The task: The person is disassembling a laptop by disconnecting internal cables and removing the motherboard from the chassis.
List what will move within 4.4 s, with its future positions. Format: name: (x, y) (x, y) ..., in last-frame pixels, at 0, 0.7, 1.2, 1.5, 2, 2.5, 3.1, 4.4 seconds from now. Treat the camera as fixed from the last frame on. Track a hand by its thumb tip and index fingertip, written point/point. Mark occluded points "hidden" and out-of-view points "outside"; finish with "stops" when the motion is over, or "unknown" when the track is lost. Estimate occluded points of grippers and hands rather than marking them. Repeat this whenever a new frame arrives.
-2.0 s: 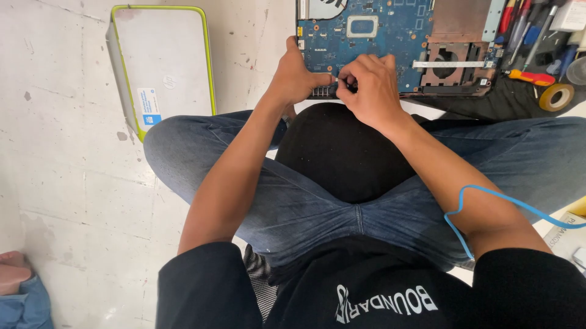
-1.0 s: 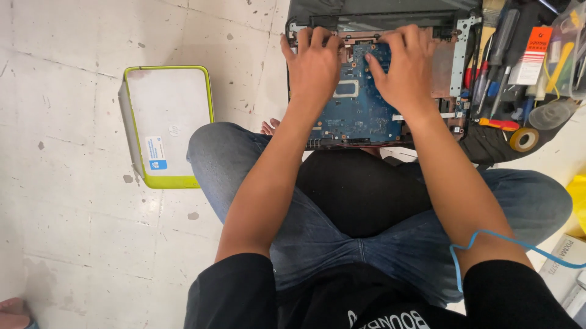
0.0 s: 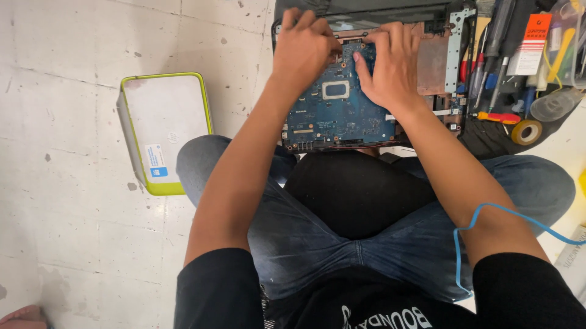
left hand: (334, 55)/(334, 50) (334, 42)/(330, 52) (336, 51)/(339, 46) (337, 49)/(336, 50) (330, 39)/(331, 30) (321, 61)/(332, 47) (335, 45)/(337, 40) (335, 45)/(340, 53)
right hand: (356, 51)/(370, 40) (356, 46)/(369, 38) (360, 38)/(371, 36) stops

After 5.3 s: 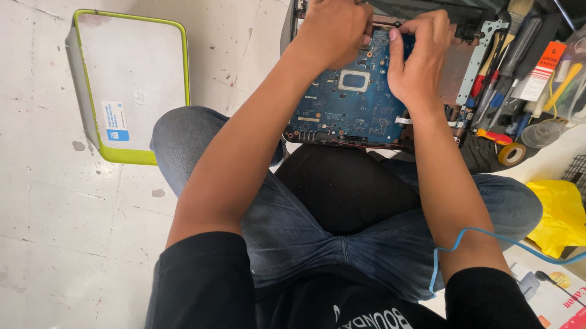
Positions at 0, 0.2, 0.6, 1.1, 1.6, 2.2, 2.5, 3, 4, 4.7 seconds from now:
left hand: (366, 34)/(361, 33) (365, 34)/(362, 32) (359, 35)/(359, 46) (364, 37)/(363, 34) (372, 40)/(363, 36) (363, 34)/(364, 13) (367, 24)/(368, 31) (366, 22)/(366, 29) (364, 24)/(366, 26) (363, 29)/(367, 32)

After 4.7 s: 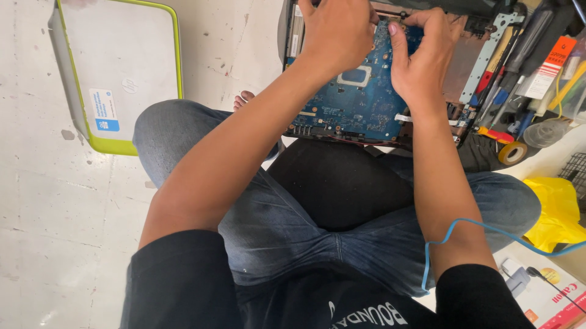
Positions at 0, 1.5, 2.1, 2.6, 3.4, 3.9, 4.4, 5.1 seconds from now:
blue laptop motherboard: (356, 86) (357, 86) (358, 86) (356, 86) (357, 85) (357, 86) (348, 89) (361, 104)
left hand: (364, 22)/(368, 26) (367, 43)/(361, 48) (368, 29)/(366, 40) (368, 27)/(369, 32) stops

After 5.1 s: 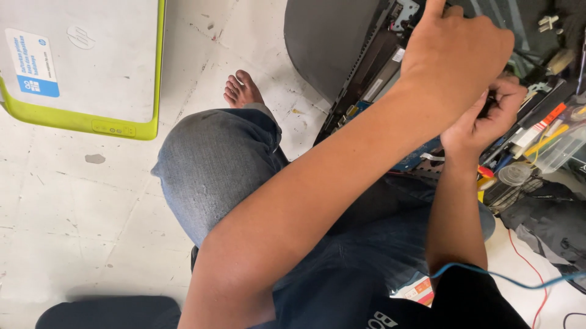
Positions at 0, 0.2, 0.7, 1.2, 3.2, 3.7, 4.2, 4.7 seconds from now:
blue laptop motherboard: (417, 154) (418, 148) (422, 143) (424, 155) (413, 126) (409, 120) (408, 119) (413, 120)
left hand: (459, 58)/(466, 81) (458, 57)/(464, 72) (440, 40)/(455, 58) (435, 45)/(448, 61) (447, 34)/(442, 58) unknown
right hand: (487, 89)/(485, 92) (490, 91)/(488, 93) (509, 129)/(511, 125) (521, 155)/(521, 150) (498, 80)/(489, 86) (490, 69)/(482, 80) (483, 66)/(479, 78) (483, 65)/(481, 77)

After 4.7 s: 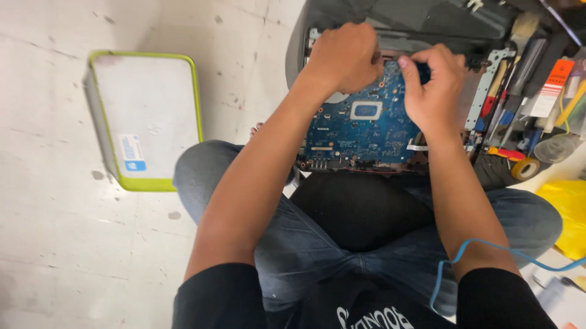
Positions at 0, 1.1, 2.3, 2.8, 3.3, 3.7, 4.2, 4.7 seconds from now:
left hand: (378, 58)/(358, 72) (387, 72)/(382, 50) (381, 72)/(381, 57) (374, 72)/(380, 47) (381, 70)/(388, 64) (384, 77)/(388, 60) (385, 72)/(391, 59) (378, 71)/(377, 63)

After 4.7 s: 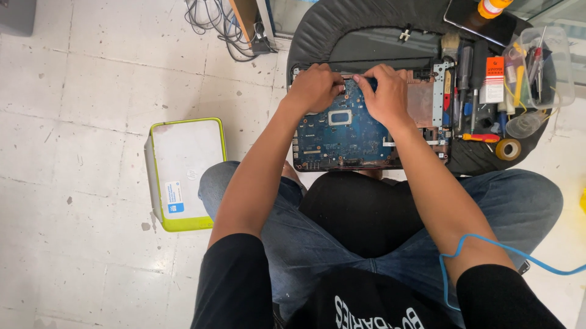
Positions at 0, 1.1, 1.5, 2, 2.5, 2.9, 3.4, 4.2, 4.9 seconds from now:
left hand: (341, 87)/(341, 84) (344, 86)/(342, 62) (343, 86)/(342, 64) (345, 89)/(345, 64) (343, 87)/(341, 66) (340, 85)/(340, 68) (339, 85)/(339, 70) stops

